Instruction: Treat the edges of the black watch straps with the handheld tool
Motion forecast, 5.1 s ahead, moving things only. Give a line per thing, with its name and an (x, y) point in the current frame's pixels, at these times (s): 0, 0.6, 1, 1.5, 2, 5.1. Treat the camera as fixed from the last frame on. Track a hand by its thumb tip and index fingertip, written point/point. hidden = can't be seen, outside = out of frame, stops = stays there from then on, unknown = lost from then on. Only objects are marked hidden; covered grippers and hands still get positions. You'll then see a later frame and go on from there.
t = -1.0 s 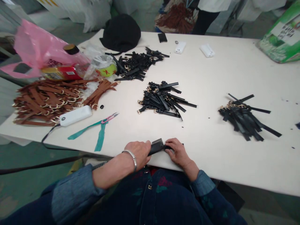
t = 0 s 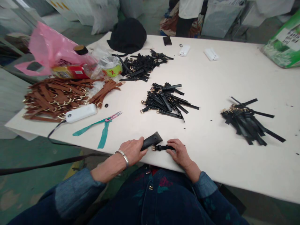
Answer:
black handheld electric trimmer: (150, 141) (155, 144) (147, 145) (155, 151) (151, 155) (141, 150)
left hand: (148, 150)/(143, 146) (152, 151)/(147, 146) (142, 154)/(137, 149) (152, 159)/(147, 155) (148, 165)/(143, 159) (136, 160)/(134, 155)
right hand: (169, 151)/(167, 145) (168, 150)/(167, 145) (169, 151)/(167, 150) (169, 155)/(167, 153) (169, 154)/(168, 153) (166, 120)/(166, 115)

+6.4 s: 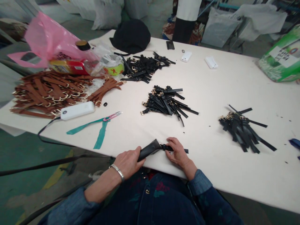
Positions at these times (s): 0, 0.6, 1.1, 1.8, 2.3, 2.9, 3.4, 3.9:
left hand: (145, 158)/(140, 155) (145, 157)/(140, 152) (146, 155)/(141, 151) (146, 155)/(141, 152) (145, 156)/(140, 152) (145, 156)/(141, 152) (148, 157)/(145, 152) (148, 155)/(145, 150)
right hand: (168, 152)/(165, 147) (169, 152)/(165, 147) (167, 150)/(164, 150) (166, 147)/(167, 150) (166, 143)/(165, 145) (167, 146)/(165, 145) stops

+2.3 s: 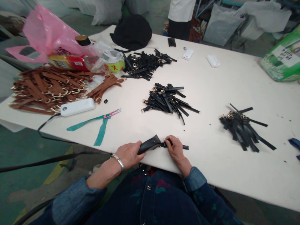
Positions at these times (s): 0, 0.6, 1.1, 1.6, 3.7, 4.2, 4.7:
black handheld electric trimmer: (149, 144) (150, 145) (155, 146) (154, 144) hidden hidden (151, 145)

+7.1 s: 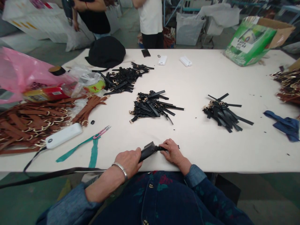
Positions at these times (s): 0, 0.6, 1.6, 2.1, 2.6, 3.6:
black handheld electric trimmer: (146, 151) (150, 149) (147, 148) (151, 148) (148, 153) (151, 147)
left hand: (142, 161)/(139, 156) (146, 157)/(142, 153) (143, 157)/(138, 154) (147, 157)/(143, 153) (143, 162)/(140, 158) (147, 157)/(143, 154)

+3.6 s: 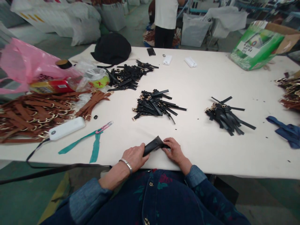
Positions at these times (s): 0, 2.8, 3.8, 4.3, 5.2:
black handheld electric trimmer: (153, 145) (137, 148) (137, 149) (132, 150) (134, 151)
black strap with gold buckle: (166, 146) (157, 151) (171, 140) hidden hidden
left hand: (149, 154)/(144, 151) (137, 156)/(135, 153) (135, 158)/(131, 156) (129, 159)/(126, 157) (131, 161)/(127, 160)
right hand: (164, 149)/(162, 145) (160, 153)/(160, 148) (172, 142)/(172, 137) unknown

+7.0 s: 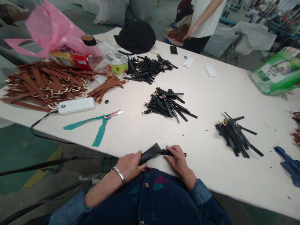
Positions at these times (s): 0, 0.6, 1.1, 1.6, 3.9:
right hand: (166, 156)/(166, 149) (166, 155)/(164, 155) (167, 154)/(165, 153) (165, 153)/(162, 153) unknown

